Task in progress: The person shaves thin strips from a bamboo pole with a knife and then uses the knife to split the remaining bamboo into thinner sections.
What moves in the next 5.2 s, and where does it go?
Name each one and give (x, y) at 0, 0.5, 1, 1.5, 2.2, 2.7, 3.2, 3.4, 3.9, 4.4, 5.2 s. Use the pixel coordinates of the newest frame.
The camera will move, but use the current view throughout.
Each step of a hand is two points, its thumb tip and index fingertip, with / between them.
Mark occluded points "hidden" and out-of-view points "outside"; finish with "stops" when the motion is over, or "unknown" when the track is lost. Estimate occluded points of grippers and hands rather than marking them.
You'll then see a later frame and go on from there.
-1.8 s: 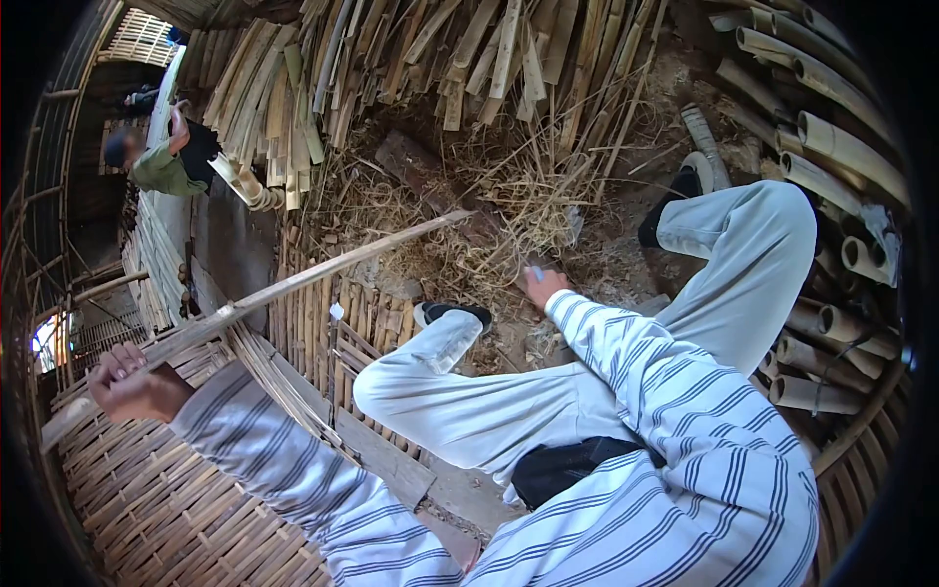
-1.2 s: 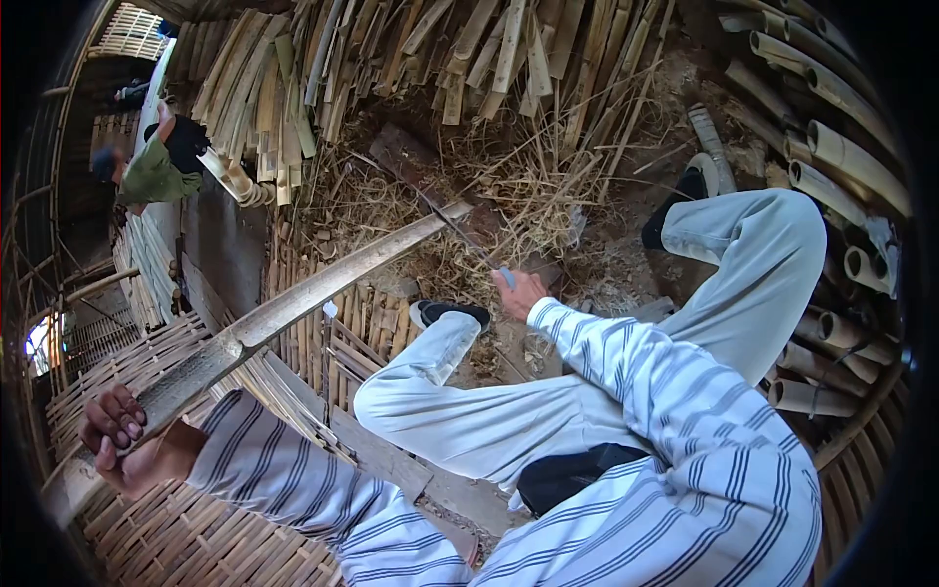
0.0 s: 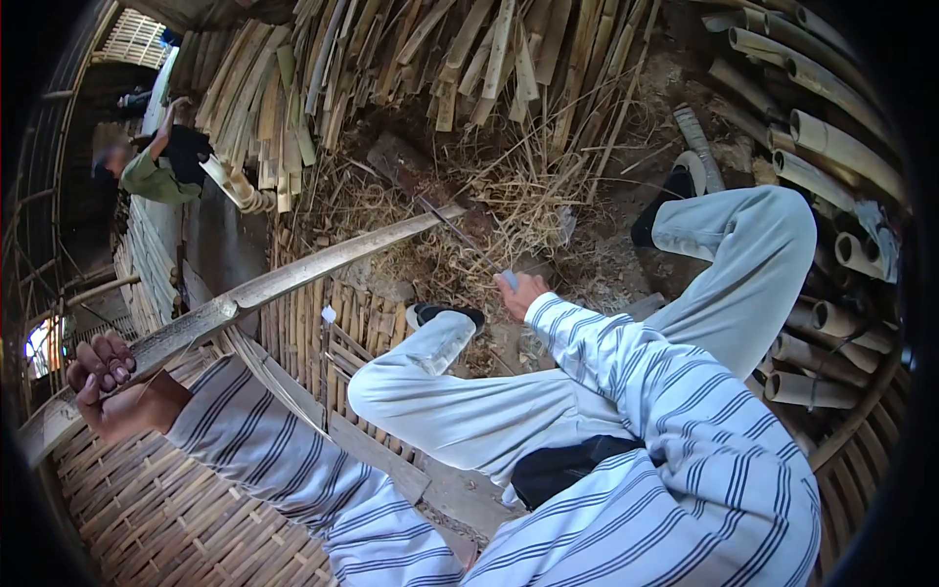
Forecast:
long split bamboo slat: (271, 286) (272, 284) (268, 281) (269, 279) (300, 367) (321, 399) (317, 350) (306, 350) (302, 352) (298, 347) (318, 372)
knife with a pale blue handle: (467, 239) (464, 237) (460, 237) (462, 249) (511, 209) (513, 232) (471, 294) (502, 265) (486, 277) (497, 273) (497, 249)
left hand: (91, 380)/(97, 387) (92, 378)/(97, 386) (94, 376)/(98, 379) (94, 371)/(97, 372) (125, 537)/(126, 536) (152, 563)/(152, 560) (139, 485)/(145, 488) (136, 469)/(142, 475) (139, 457)/(147, 463) (137, 439)/(147, 446) (171, 515)/(160, 509)
right hand: (492, 278)/(508, 282) (493, 275)/(508, 274) (490, 276)/(505, 277) (495, 285)/(511, 285) (535, 246)/(545, 264) (540, 265)/(553, 282) (507, 310)/(524, 319) (523, 285)/(541, 295) (511, 299)/(529, 301) (524, 295)/(545, 297) (508, 281)/(523, 288)

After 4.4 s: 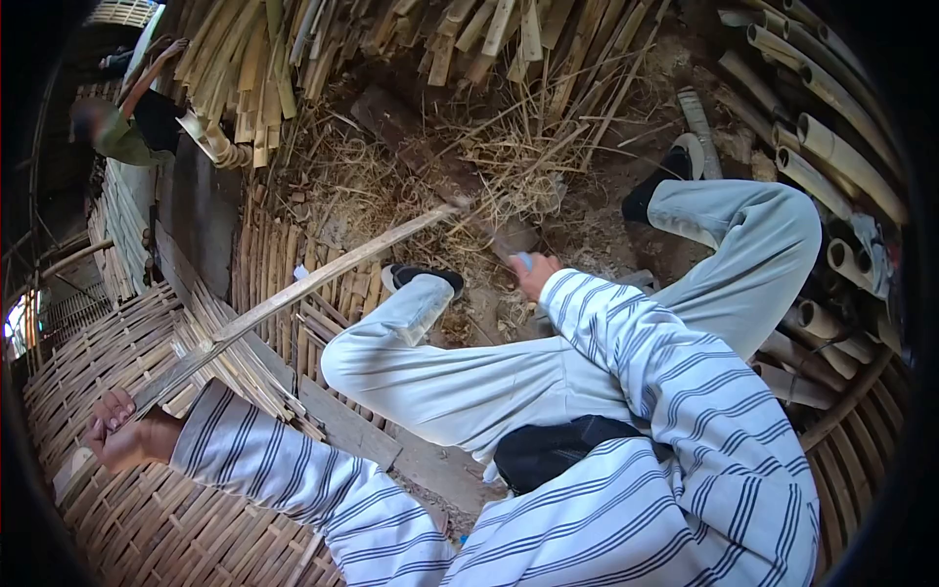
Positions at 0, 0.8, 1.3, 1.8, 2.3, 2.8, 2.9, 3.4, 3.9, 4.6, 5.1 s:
long split bamboo slat: (267, 308) (288, 337) (295, 319) (286, 320) (308, 337) (310, 342) (310, 341) (266, 367) (171, 404) hidden outside
knife with a pale blue handle: (484, 235) (487, 209) (461, 204) (450, 219) (485, 214) (485, 217) (442, 210) (492, 220) (455, 174) outside outside
left hand: (97, 420)/(107, 428) (133, 513)/(121, 506) (126, 527)/(106, 502) (114, 506)/(100, 487) (152, 559)/(130, 532) (163, 579)/(135, 551) (164, 578)/(128, 545) (117, 522)/(103, 513) (59, 449)/(59, 440) unknown
right hand: (512, 260)/(532, 264) (497, 243)/(510, 252) (502, 244)/(517, 256) (483, 253)/(496, 259) (504, 234)/(516, 253) (495, 241)/(506, 259) (476, 251)/(486, 269) (507, 243)/(519, 260) (475, 267)/(494, 252) (425, 211)/(432, 99) (438, 69)/(478, 43)

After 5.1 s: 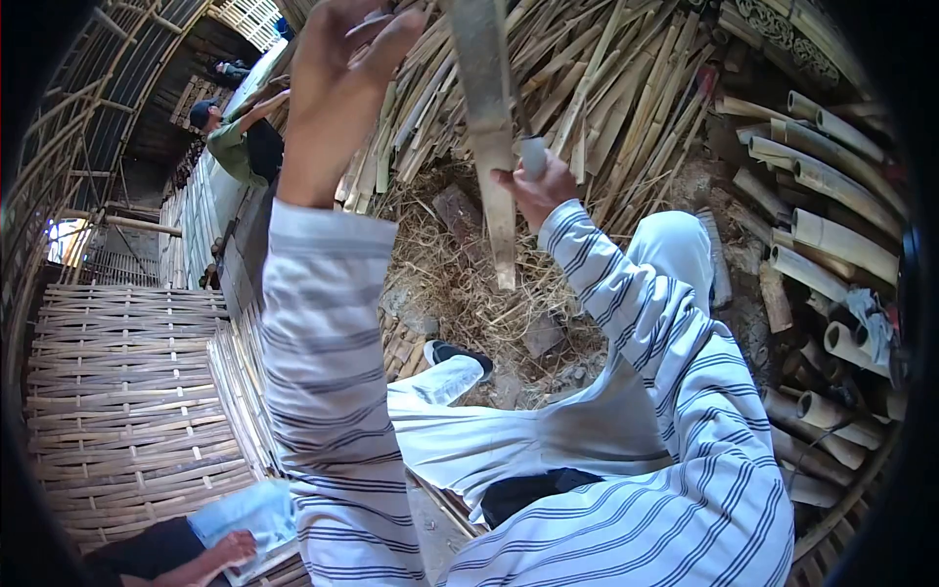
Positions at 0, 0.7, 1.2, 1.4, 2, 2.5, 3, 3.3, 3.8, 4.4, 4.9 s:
long split bamboo slat: (487, 103) (491, 179) (479, 212) (431, 243) (296, 322) (308, 272) (322, 268) (323, 269) (329, 252) (350, 243) (368, 251)
knife with a pale blue handle: (528, 132) (641, 138) (597, 156) (556, 180) (545, 205) (441, 216) (438, 267) (435, 286) (425, 265) (471, 269) (481, 280)
left hand: (406, 31)/(395, 10) (423, 276)/(437, 269) (297, 321)/(321, 297) (234, 356)/(263, 341) (113, 359)/(143, 366) (189, 237)/(227, 249) (187, 236)/(227, 243) (185, 247)/(223, 253) (189, 218)/(220, 229) (222, 209)/(253, 231) (235, 223)/(255, 244)
right hand: (495, 176)/(522, 164) (596, 130)/(589, 133) (557, 159)/(547, 163) (519, 191)/(511, 197) (514, 221)/(517, 240) (483, 270)/(492, 256) (469, 308)/(481, 307) (459, 318)/(470, 312) (464, 313)/(474, 304) (499, 309)/(510, 321) (513, 320)/(524, 330)

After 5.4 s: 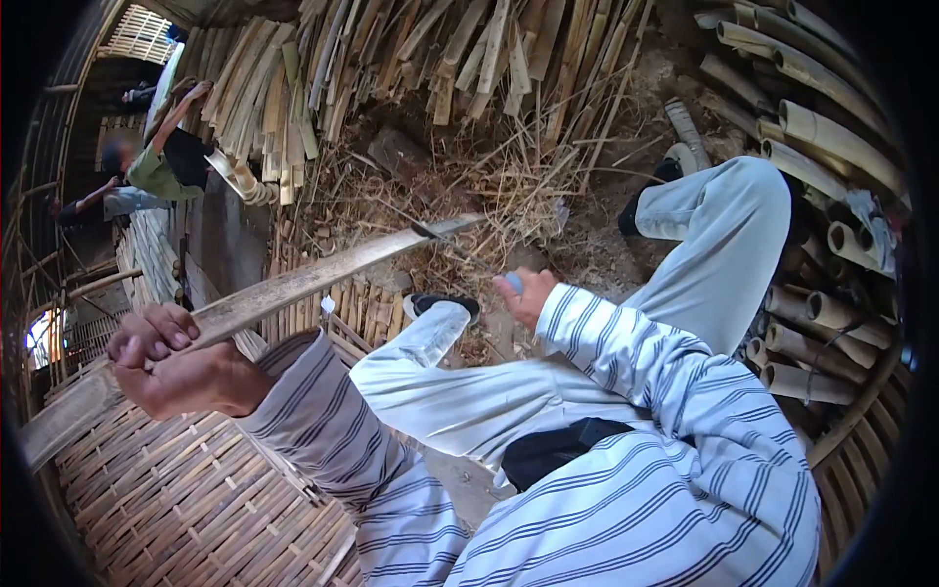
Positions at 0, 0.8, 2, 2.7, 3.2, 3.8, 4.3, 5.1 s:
long split bamboo slat: (279, 292) (283, 295) (266, 299) (296, 287) (296, 300) (302, 308) stops
knife with a pale blue handle: (448, 247) (416, 260) (453, 263) (392, 266) (417, 257) (443, 248) (395, 247) (496, 229)
left hand: (125, 339)/(146, 361) (135, 339)/(154, 366) (144, 345)/(148, 360) (144, 346)/(152, 367) (156, 368)/(166, 380) (164, 379)/(175, 391) (167, 392)/(177, 406) (166, 384)/(174, 395)
right hand: (485, 289)/(505, 287) (464, 302)/(486, 307) (507, 308)/(525, 314) (454, 314)/(472, 304) (452, 284)/(468, 287) (465, 277)/(480, 277) (434, 279)/(454, 277) (507, 255)/(527, 259)

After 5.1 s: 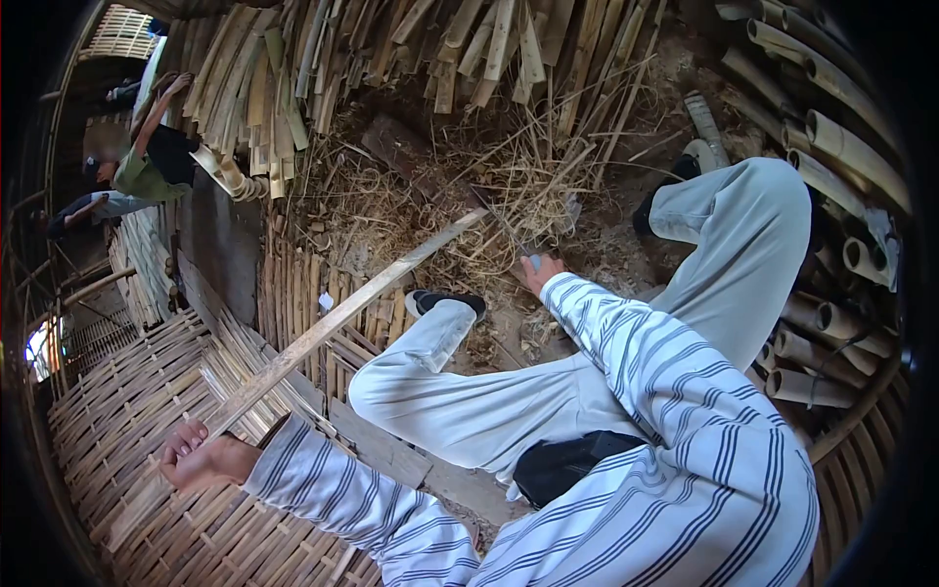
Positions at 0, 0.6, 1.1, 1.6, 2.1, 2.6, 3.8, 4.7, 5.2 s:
long split bamboo slat: (301, 348) (292, 357) (313, 365) (322, 368) (324, 356) (326, 352) (315, 408) (305, 395) (300, 380)
knife with a pale blue handle: (506, 230) (507, 256) (467, 265) (420, 270) (424, 267) (432, 257) (506, 221) (499, 222) (495, 227)
left hand: (169, 444)/(180, 456) (179, 444)/(187, 454) (189, 475)/(194, 482) (203, 484)/(208, 490) (197, 473)/(203, 482) (197, 463)/(206, 473) (211, 568)/(208, 567) (218, 491)/(231, 499) (216, 487)/(216, 492)
right hand: (519, 260)/(539, 261) (507, 284)/(526, 283) (497, 294)/(510, 292) (463, 307)/(482, 302) (459, 299)/(475, 295) (467, 286)/(485, 282) (529, 247)/(549, 242) (521, 253)/(537, 259) (513, 261)/(532, 261)

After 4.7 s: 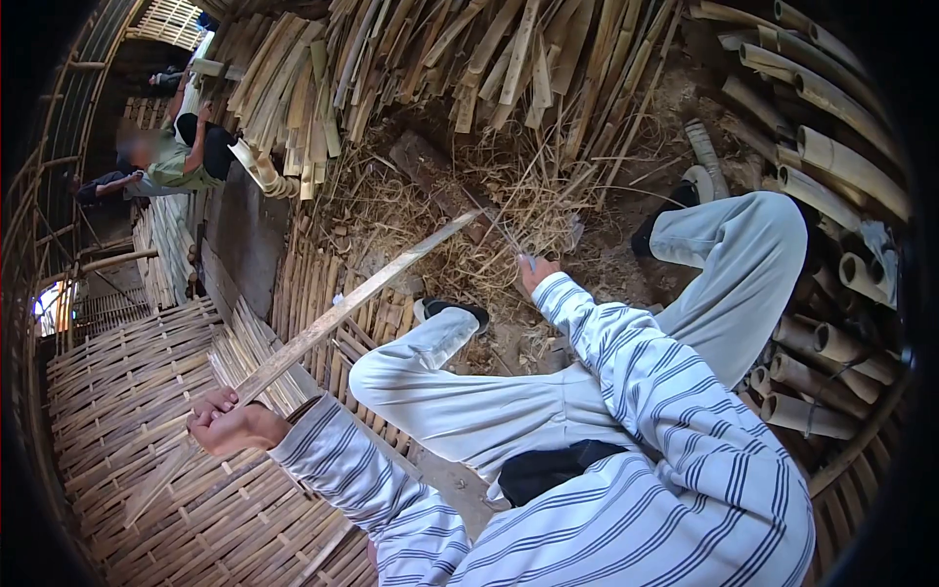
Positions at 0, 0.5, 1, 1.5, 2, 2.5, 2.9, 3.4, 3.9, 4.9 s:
long split bamboo slat: (305, 340) (303, 328) (308, 318) (314, 313) (307, 310) (308, 313) (303, 319) (313, 303) (307, 306) (323, 294)
knife with a pale blue handle: (502, 230) (499, 235) (453, 235) (451, 224) (426, 243) (402, 252) (413, 232) (429, 239) (404, 246) (438, 244)
left hand: (206, 410)/(216, 420) (205, 404)/(203, 411) (202, 403)/(195, 406) (202, 403)/(195, 402) (197, 390)/(191, 391) (198, 392)/(195, 397) (203, 404)/(197, 407) (196, 395)/(187, 393) stops
right hand: (519, 258)/(535, 268) (512, 266)/(531, 271) (479, 267)/(496, 265) (467, 248)/(487, 251) (463, 266)/(476, 262) (462, 295)/(463, 276) (430, 260)/(452, 279) (471, 292)/(476, 280) (453, 294)/(457, 277) (476, 283)/(483, 272)

